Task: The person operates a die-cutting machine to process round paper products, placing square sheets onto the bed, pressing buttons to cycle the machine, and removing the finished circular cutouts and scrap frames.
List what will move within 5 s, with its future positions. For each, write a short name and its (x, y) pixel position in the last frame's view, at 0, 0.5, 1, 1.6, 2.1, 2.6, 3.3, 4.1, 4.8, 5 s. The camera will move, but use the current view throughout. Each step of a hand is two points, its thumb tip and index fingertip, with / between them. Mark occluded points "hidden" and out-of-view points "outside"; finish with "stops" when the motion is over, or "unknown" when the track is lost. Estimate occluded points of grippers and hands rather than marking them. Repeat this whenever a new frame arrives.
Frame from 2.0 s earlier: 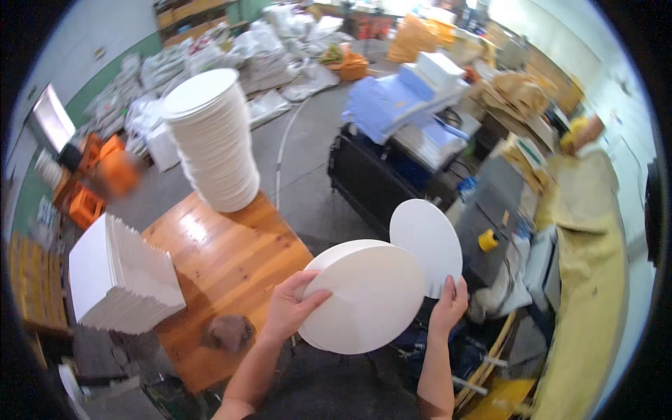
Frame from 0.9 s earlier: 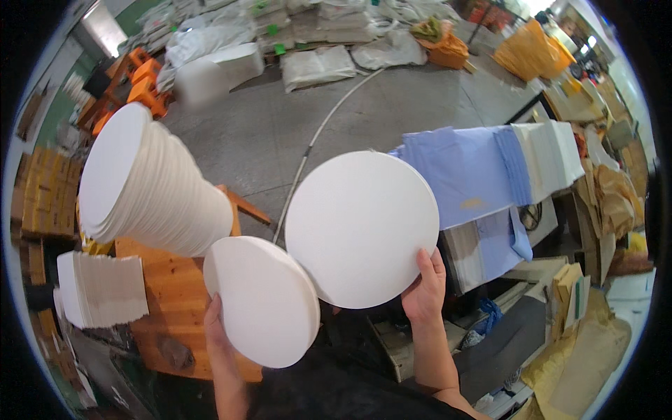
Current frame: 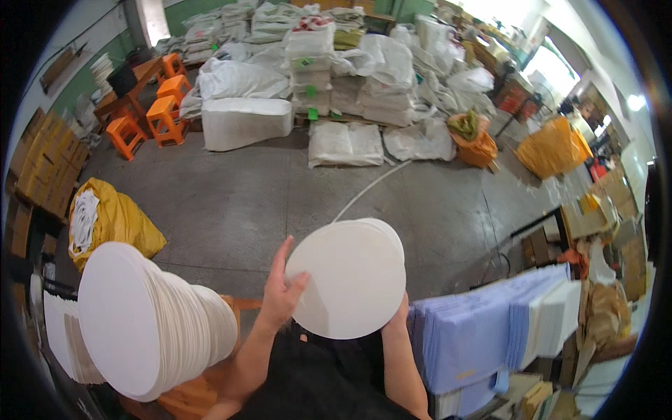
stack of white paper discs: (345, 279) (317, 192) (218, 163) (126, 224) (80, 277) (66, 325) (52, 343) (48, 336) (55, 342) (55, 344)
thin bunch of white paper discs: (386, 233) (318, 188) (269, 157) (179, 151) (68, 221) (48, 282) (36, 306) (38, 299) (34, 285) (39, 284)
left hand: (307, 272)/(298, 246) (287, 191)/(286, 187) (203, 173)/(205, 171) (122, 239)/(126, 239) (83, 285)/(84, 282) (67, 330)/(72, 332) (50, 347)/(55, 351) (44, 339)/(49, 342) (51, 347)/(58, 352) (52, 350)/(58, 355)
right hand: (394, 280)/(387, 272) (364, 191)/(351, 188) (291, 141)/(296, 143) (188, 132)/(194, 130) (68, 200)/(71, 200) (42, 266)/(44, 266) (30, 289)/(32, 291) (33, 286)/(34, 287) (31, 270)/(34, 273) (36, 269)/(38, 270)

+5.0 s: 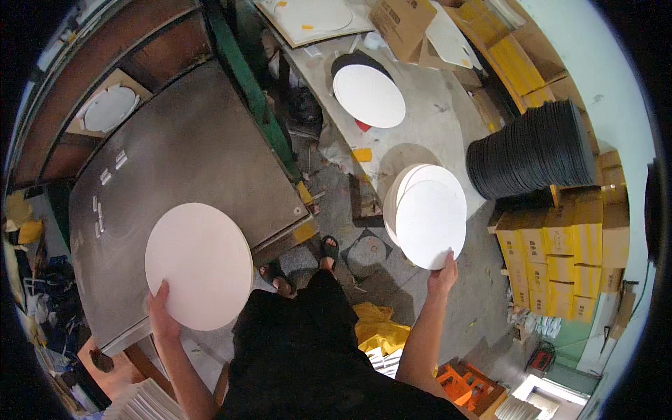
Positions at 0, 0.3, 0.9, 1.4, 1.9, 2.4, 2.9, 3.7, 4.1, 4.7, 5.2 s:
stack of white paper discs: (198, 267) (199, 262) (225, 247) (217, 244) (210, 242) (211, 242) (211, 243) (210, 243) (210, 243) (209, 242) (233, 238)
left hand: (163, 282)/(164, 272) (168, 274)/(173, 266) (226, 262)/(224, 250) (232, 267)/(234, 253) (233, 302)/(233, 254) (228, 299)/(233, 252) (228, 295)/(232, 252) (230, 283)/(231, 259) (226, 279)/(231, 261) (224, 278)/(230, 261) (246, 292)/(243, 269)
right hand: (454, 253)/(448, 248) (442, 253)/(440, 255) (280, 237)/(286, 240) (248, 254)/(271, 261) (265, 225)/(272, 243) (264, 226)/(273, 244) (264, 225)/(273, 244) (258, 225)/(267, 244) (259, 225)/(267, 244) (258, 224)/(266, 241) (280, 237)/(273, 246)

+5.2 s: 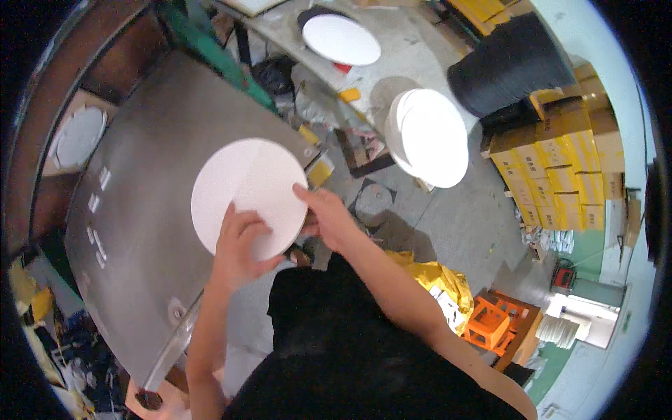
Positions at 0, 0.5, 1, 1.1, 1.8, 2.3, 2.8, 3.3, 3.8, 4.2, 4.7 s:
stack of white paper discs: (250, 197) (329, 188) (491, 234) (483, 233) (439, 133) (422, 136) (429, 130) (434, 124) stops
thin bunch of white paper discs: (435, 143) (435, 143) (435, 145) (437, 146) (301, 74) (305, 107) (315, 98) (328, 109) (316, 104) (300, 112) (260, 166)
left hand: (275, 259)/(267, 233) (252, 190)/(252, 187) (411, 167)/(400, 173) (410, 169)/(402, 173) (267, 142)/(265, 136) (277, 170)/(279, 161) (292, 167)/(291, 165) (296, 173)/(302, 166) (260, 174)/(266, 171) (238, 183)/(247, 176) (204, 226)/(216, 214)
right hand: (298, 185)/(292, 200) (377, 203)/(367, 199) (496, 259)/(492, 254) (491, 259)/(487, 253) (466, 156)/(458, 157) (445, 151)/(441, 154) (442, 137)/(452, 134) (391, 121)/(383, 115) (405, 107)/(400, 105) (398, 101)/(393, 99) (337, 111)/(331, 102)

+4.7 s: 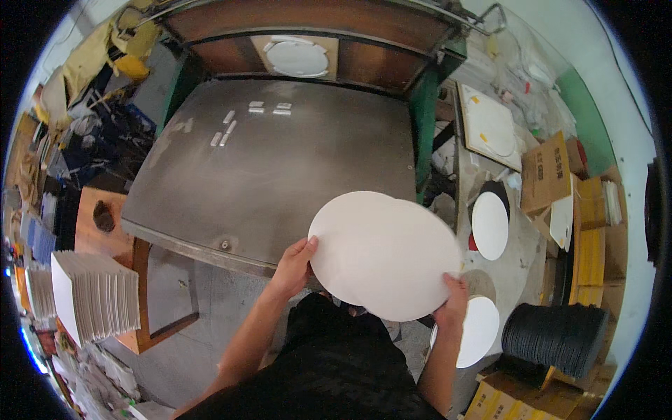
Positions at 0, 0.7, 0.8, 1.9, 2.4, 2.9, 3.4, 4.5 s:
thin bunch of white paper discs: (384, 256) (414, 247) (428, 242) (510, 226) (508, 281) (527, 294) (480, 332) (467, 332)
white paper disc: (489, 226) (489, 226) (489, 226) (502, 227) (501, 281) hidden hidden hidden
left hand: (316, 240)/(327, 241) (363, 240)/(367, 236) (382, 245)/(377, 233) (478, 221)/(478, 213) (485, 264)/(490, 258) (505, 273)/(507, 266) (462, 311)/(463, 303) (281, 345)/(284, 344)
right hand: (447, 276)/(449, 266) (400, 292)/(402, 288) (405, 297)/(412, 284) (506, 252)/(508, 247) (502, 301)/(504, 296) (516, 319)/(517, 316) (474, 353)/(474, 354) (467, 333)/(469, 329)

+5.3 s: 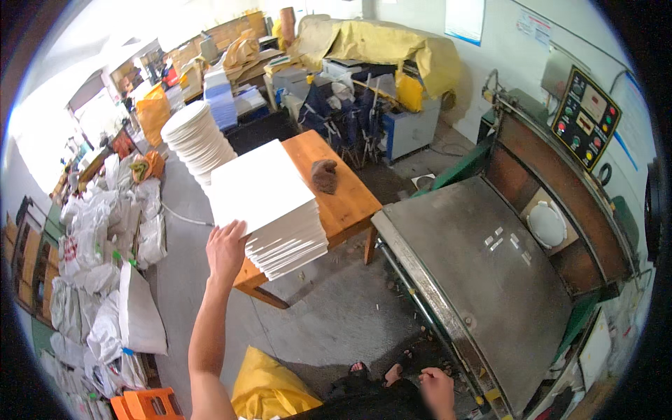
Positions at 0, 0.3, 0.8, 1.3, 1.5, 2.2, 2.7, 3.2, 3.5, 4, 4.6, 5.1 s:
square white paper sheet: (260, 189) (389, 240) (500, 325) (503, 283) (500, 277) (506, 273) (508, 271) (509, 271) (504, 273) (511, 272) stops
left hand: (250, 239)/(246, 225) (375, 289)/(387, 268) (464, 342)/(467, 331) (327, 356)/(325, 357) (330, 362)/(327, 364) (412, 315)/(415, 313) (414, 316)/(414, 317) (424, 324)/(424, 323) (428, 319)/(430, 321) (380, 300)/(381, 300) (329, 351)/(329, 352) (279, 316)/(280, 316)
right hand: (426, 375)/(426, 371) (430, 318)/(427, 305) (513, 350)/(520, 346) (517, 305)/(525, 303) (516, 298)/(524, 297) (522, 306)/(521, 308) (489, 282)/(497, 275) (495, 283)/(505, 276) (517, 299)/(521, 302) (588, 170)/(596, 169) (587, 157)/(600, 162) (503, 284)/(501, 285)

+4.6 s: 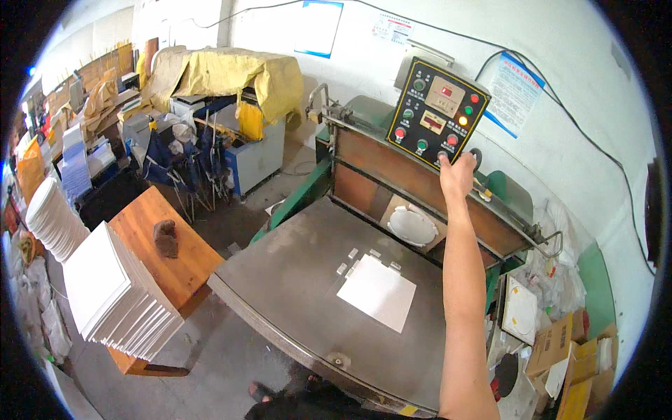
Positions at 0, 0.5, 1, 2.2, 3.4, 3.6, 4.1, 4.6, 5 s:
square white paper sheet: (96, 278) (96, 278) (96, 276) (90, 291) (238, 388) (254, 400) (264, 401) (258, 377) (255, 369)
left hand: (233, 412)/(235, 412) (169, 395)/(172, 394) (69, 309)/(74, 303) (69, 331)/(72, 322) (200, 388)/(206, 380) (218, 399)/(224, 391) (232, 399)/(235, 389) (228, 375)/(232, 368) (222, 367)/(227, 363)
right hand: (442, 155)/(462, 156) (356, 326)/(355, 325) outside/(289, 417) outside outside outside outside outside outside

